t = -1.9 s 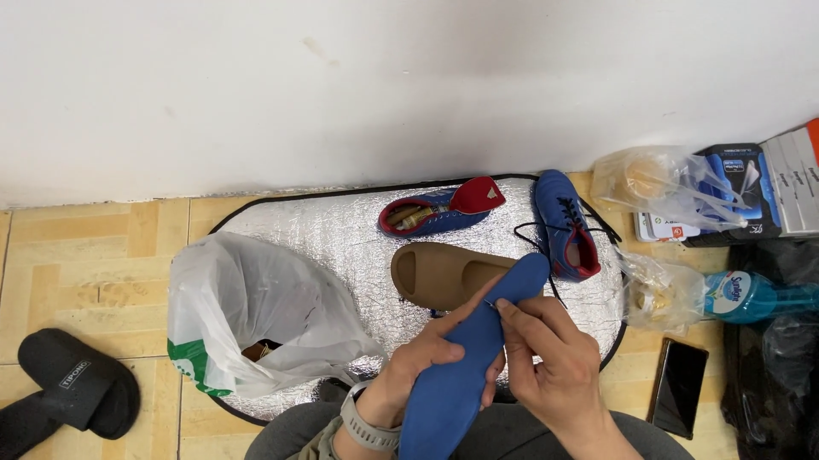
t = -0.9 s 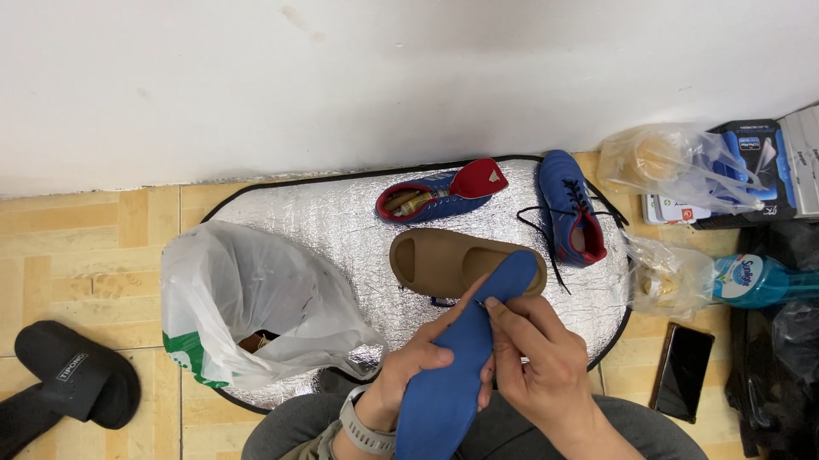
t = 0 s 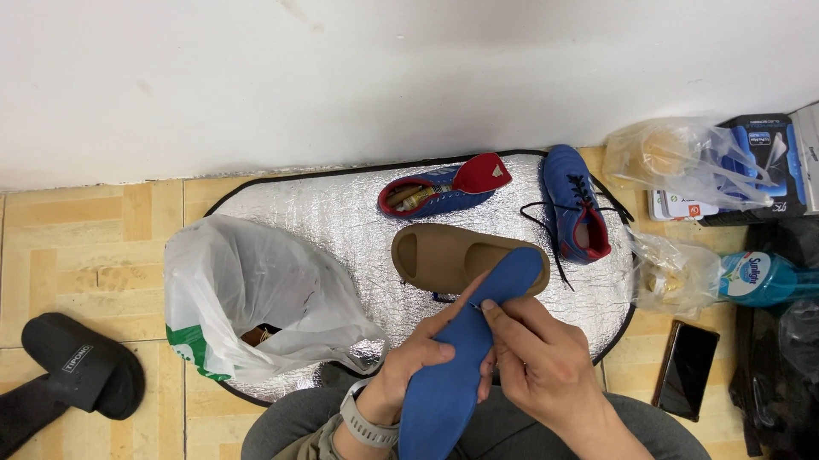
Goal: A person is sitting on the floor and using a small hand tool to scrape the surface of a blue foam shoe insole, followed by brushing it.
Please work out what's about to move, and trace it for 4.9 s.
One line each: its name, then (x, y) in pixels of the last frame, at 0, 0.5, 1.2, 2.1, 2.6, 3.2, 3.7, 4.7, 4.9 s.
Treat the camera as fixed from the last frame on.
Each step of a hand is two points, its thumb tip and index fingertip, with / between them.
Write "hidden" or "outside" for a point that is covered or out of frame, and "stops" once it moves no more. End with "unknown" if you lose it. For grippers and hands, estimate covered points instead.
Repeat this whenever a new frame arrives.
small metal scraping tool: (480, 308) (479, 310) (488, 301) (496, 289) (488, 296) (493, 288) (554, 283) (475, 323) (484, 307)
right hand: (498, 335)/(481, 312) (497, 331)/(481, 309) (510, 326)/(494, 303) (511, 318)/(496, 296) (505, 325)/(488, 302) (508, 316)/(494, 294) (562, 293)/(557, 273) (502, 342)/(488, 329) (506, 325)/(493, 311)

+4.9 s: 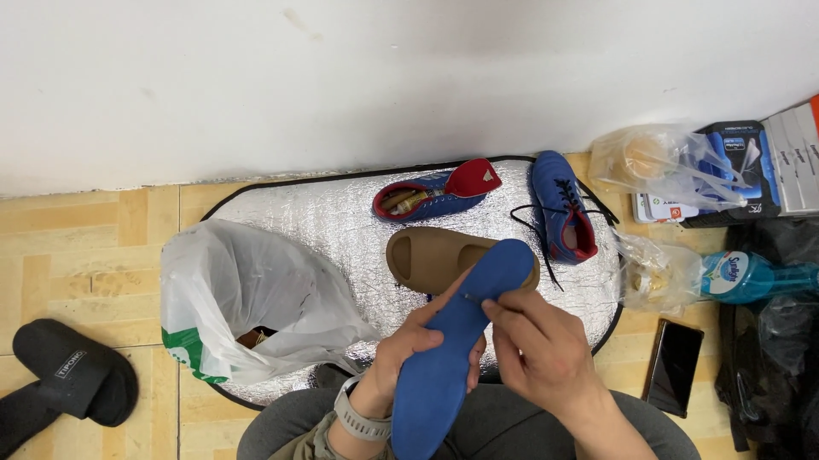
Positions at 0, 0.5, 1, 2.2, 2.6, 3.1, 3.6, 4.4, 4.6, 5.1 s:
blue foam shoe insole: (452, 340) (457, 340) (455, 336) (458, 341) (459, 344) (460, 342) (461, 343) (469, 348) (470, 343) (468, 338)
small metal scraping tool: (480, 303) (492, 292) (482, 300) (490, 295) (510, 277) (488, 296) (482, 307) (500, 301) (522, 283) (511, 300)
left hand: (441, 333)/(480, 273) (446, 341)/(485, 275) (445, 339)/(483, 272) (448, 346)/(489, 278) (451, 350)/(491, 279) (448, 347)/(490, 276) (451, 347)/(491, 279) (461, 353)/(501, 284) (471, 367)/(503, 287) (469, 362)/(488, 278)
right hand: (501, 320)/(489, 306) (509, 317)/(497, 303) (499, 324)/(486, 313) (507, 319)/(494, 306) (522, 300)/(511, 287) (505, 319)/(493, 308) (507, 326)/(492, 313) (525, 318)/(510, 306) (539, 300)/(530, 287) (529, 316)/(516, 305)

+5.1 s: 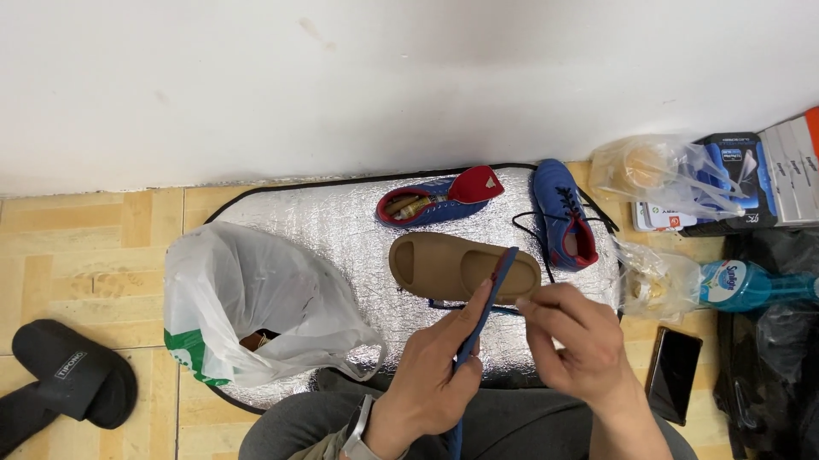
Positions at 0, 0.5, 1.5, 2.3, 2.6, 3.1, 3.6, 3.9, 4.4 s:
small metal scraping tool: (513, 303) (522, 295) (481, 316) (497, 296) (493, 299) (457, 335) (468, 321) (476, 309) (477, 300)
left hand: (472, 363)/(491, 281) (471, 366)/(484, 282) (445, 349)/(490, 292) (448, 343)/(490, 292) (419, 301)/(490, 295) (417, 305)/(485, 286) (415, 310)/(479, 274) (445, 335)/(478, 273) (434, 361)/(475, 275)
right hand: (530, 319)/(518, 308) (535, 310)/(525, 304) (507, 334)/(493, 319) (515, 323)/(502, 307) (511, 326)/(496, 312) (487, 351)/(471, 335) (488, 343)/(475, 323) (501, 328)/(485, 309) (496, 327)/(483, 308)

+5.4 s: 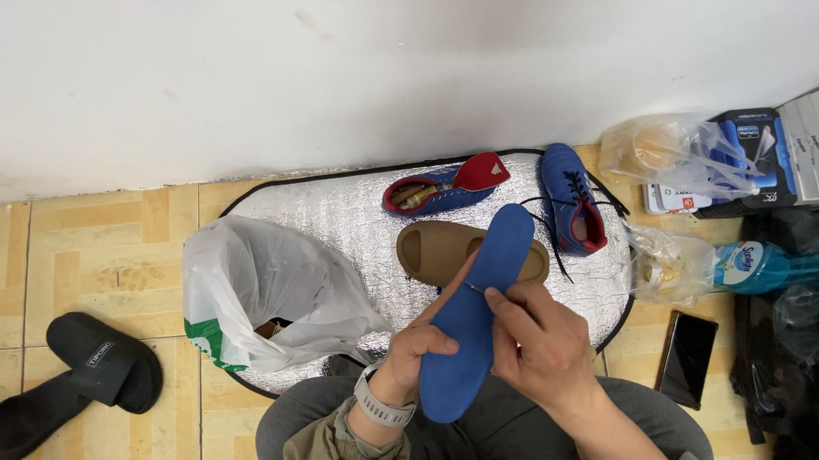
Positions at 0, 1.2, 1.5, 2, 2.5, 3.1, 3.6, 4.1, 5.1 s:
small metal scraping tool: (482, 291) (505, 279) (498, 285) (495, 286) (493, 283) (507, 272) (490, 293) (509, 275) (485, 293)
left hand: (445, 351)/(481, 256) (436, 353)/(490, 264) (432, 354)/(489, 265) (431, 355)/(487, 264) (433, 353)/(487, 265) (438, 358)/(492, 269) (438, 351)/(492, 269) (431, 352)/(490, 269) (432, 352)/(484, 265)
right hand: (496, 316)/(485, 299) (521, 305)/(507, 288) (517, 310)/(503, 292) (512, 307)/(499, 294) (510, 302)/(497, 291) (519, 291)/(509, 278) (513, 309)/(500, 296) (525, 305)/(510, 284) (505, 315)/(495, 296)

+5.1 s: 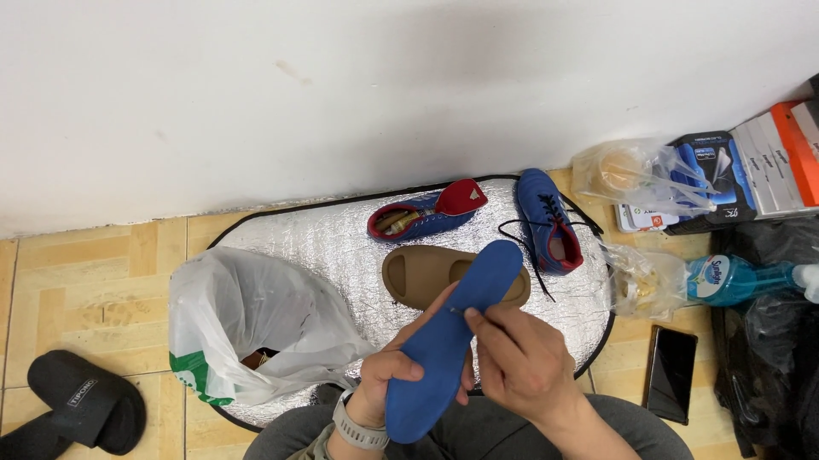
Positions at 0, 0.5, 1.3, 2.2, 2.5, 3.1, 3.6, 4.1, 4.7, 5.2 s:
blue foam shoe insole: (448, 336) (449, 334) (442, 333) (437, 359) (435, 360) (435, 360) (438, 360) (438, 363) (440, 364) (446, 358)
left hand: (413, 373)/(463, 286) (416, 372)/(464, 286) (407, 371)/(462, 286) (429, 361)/(466, 298) (427, 357)/(459, 296) (427, 351)/(464, 297) (429, 354)/(463, 300) (430, 352)/(471, 304) (433, 357)/(472, 305) (439, 353)/(473, 306)
right hand: (484, 334)/(472, 315) (496, 320)/(483, 304) (490, 333)/(479, 323) (473, 343)/(469, 324) stops

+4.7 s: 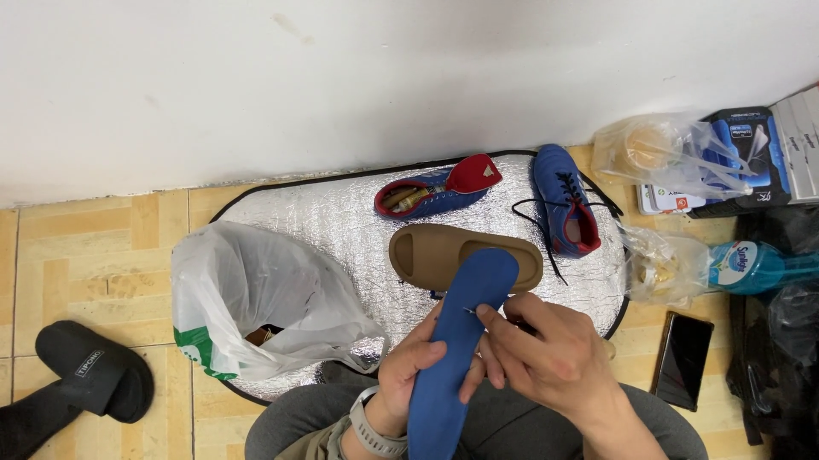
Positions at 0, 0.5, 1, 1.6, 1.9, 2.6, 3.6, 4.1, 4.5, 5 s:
blue foam shoe insole: (449, 350) (455, 345) (455, 344) (452, 328) (422, 301) (487, 352) (486, 260) (480, 257) stops
small metal scraping tool: (475, 313) (476, 305) (475, 303) (507, 283) (482, 318) (554, 321) (483, 301) (477, 302) (473, 301) (480, 293)
left hand: (442, 344)/(484, 290) (449, 340)/(485, 291) (444, 338)/(483, 294) (448, 344)/(463, 271) (441, 312)/(418, 253) (435, 361)/(455, 331) (453, 329)/(458, 281) (454, 326)/(456, 280) stops
right hand: (490, 333)/(482, 316) (491, 329)/(483, 312) (491, 325)/(480, 309) (510, 293)/(505, 281) (489, 330)/(488, 328) (561, 330)/(561, 330) (496, 318)/(489, 307) (494, 319)/(482, 303) (490, 320)/(479, 304) (492, 311)/(483, 295)

